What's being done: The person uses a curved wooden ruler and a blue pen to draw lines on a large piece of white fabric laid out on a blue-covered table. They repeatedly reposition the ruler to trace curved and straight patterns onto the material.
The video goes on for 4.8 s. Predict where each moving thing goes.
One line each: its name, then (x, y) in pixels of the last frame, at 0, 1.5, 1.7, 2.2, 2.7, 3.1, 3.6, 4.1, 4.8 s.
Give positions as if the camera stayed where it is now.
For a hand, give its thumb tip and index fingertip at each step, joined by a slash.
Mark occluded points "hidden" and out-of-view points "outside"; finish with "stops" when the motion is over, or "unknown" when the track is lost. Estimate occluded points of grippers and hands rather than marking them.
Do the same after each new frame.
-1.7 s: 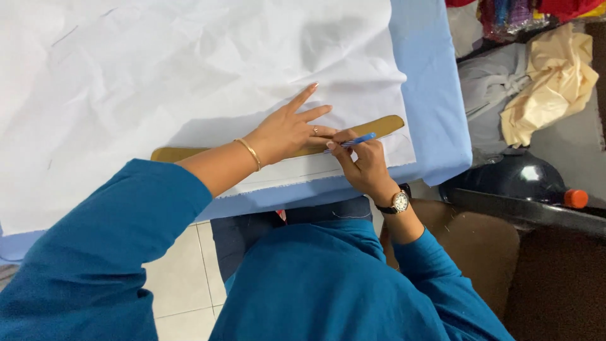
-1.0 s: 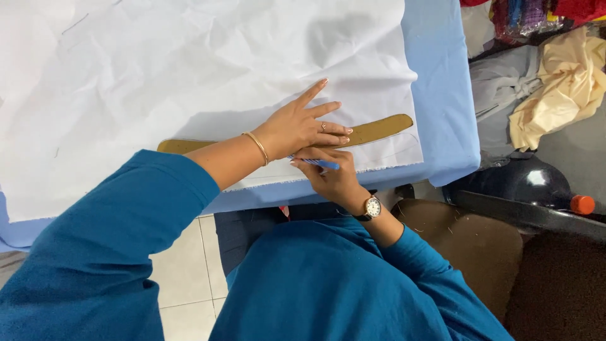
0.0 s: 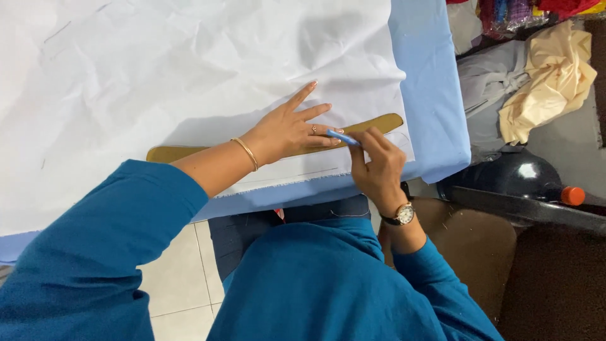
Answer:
blue pen: (345, 138) (354, 139) (355, 139) (357, 139) (343, 150) (316, 158) (315, 159) (342, 157) (343, 165)
left hand: (289, 145)/(338, 146) (260, 153)/(286, 153) (251, 148)/(285, 156) (245, 141)/(285, 159) (242, 138)/(285, 159) (243, 141)/(285, 158) (239, 137)/(290, 155) (253, 148)/(285, 155) (276, 177)/(281, 149)
right hand: (349, 141)/(346, 142) (354, 135)/(359, 142) (353, 136)/(359, 143) (354, 135)/(361, 145) (328, 143)/(322, 152) (293, 158)/(298, 158) (289, 162)/(299, 162) (329, 151)/(318, 148) (333, 161)/(326, 157)

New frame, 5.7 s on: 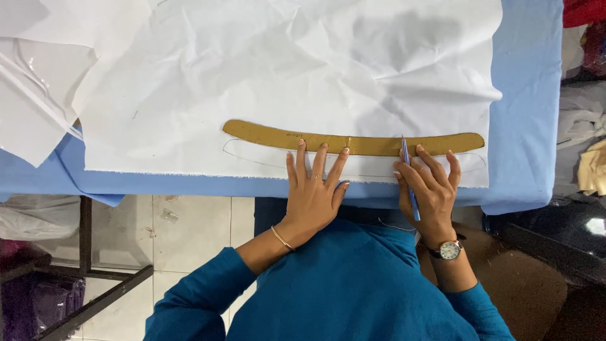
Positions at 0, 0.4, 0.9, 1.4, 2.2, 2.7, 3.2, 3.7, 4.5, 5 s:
blue pen: (410, 178) (410, 179) (411, 178) (411, 180) (413, 180) (437, 162) (426, 164) (371, 168) (332, 166) (301, 166)
left hand: (347, 182)/(347, 150) (347, 182)/(347, 150) (319, 162)/(345, 148) (323, 144)/(335, 152) (322, 146)/(359, 148) (319, 149)/(360, 154) (319, 149)/(359, 154) (320, 148)/(359, 152) (318, 148)/(355, 154) (316, 149)/(354, 157)
right hand: (401, 171)/(394, 167) (400, 171)/(394, 168) (401, 172)/(394, 169) (400, 173)/(396, 171) (403, 174)/(399, 173) (424, 158)/(424, 161) (406, 158)/(410, 161) (350, 164)/(353, 163) (315, 161)/(313, 158) (287, 157)/(284, 154)

